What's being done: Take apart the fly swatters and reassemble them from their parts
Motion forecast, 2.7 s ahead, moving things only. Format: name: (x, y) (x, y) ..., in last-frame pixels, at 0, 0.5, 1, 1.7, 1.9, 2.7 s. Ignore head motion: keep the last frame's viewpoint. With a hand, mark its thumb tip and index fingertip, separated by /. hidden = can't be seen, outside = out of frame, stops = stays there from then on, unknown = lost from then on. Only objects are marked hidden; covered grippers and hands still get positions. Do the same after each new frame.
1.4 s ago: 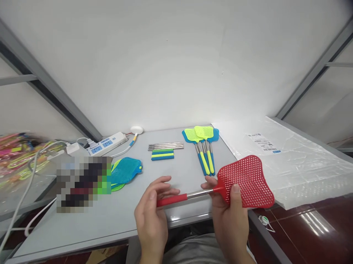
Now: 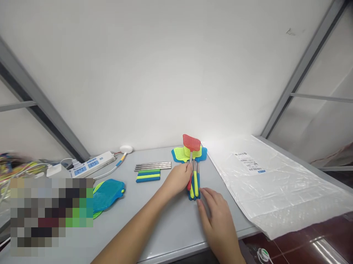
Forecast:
red telescopic fly swatter: (191, 159) (192, 164) (193, 166) (192, 169) (192, 168) (191, 166)
left hand: (193, 162)/(192, 177) (193, 167)/(193, 180) (193, 169)/(193, 177) (188, 170)/(184, 178) (193, 167)/(188, 172) (191, 164)/(189, 169)

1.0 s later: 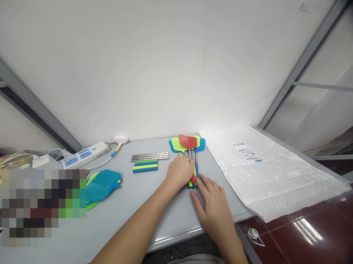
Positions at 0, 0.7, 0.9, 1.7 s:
left hand: (190, 159)/(191, 167) (186, 160)/(181, 168) (191, 157)/(186, 163) (189, 155)/(186, 160)

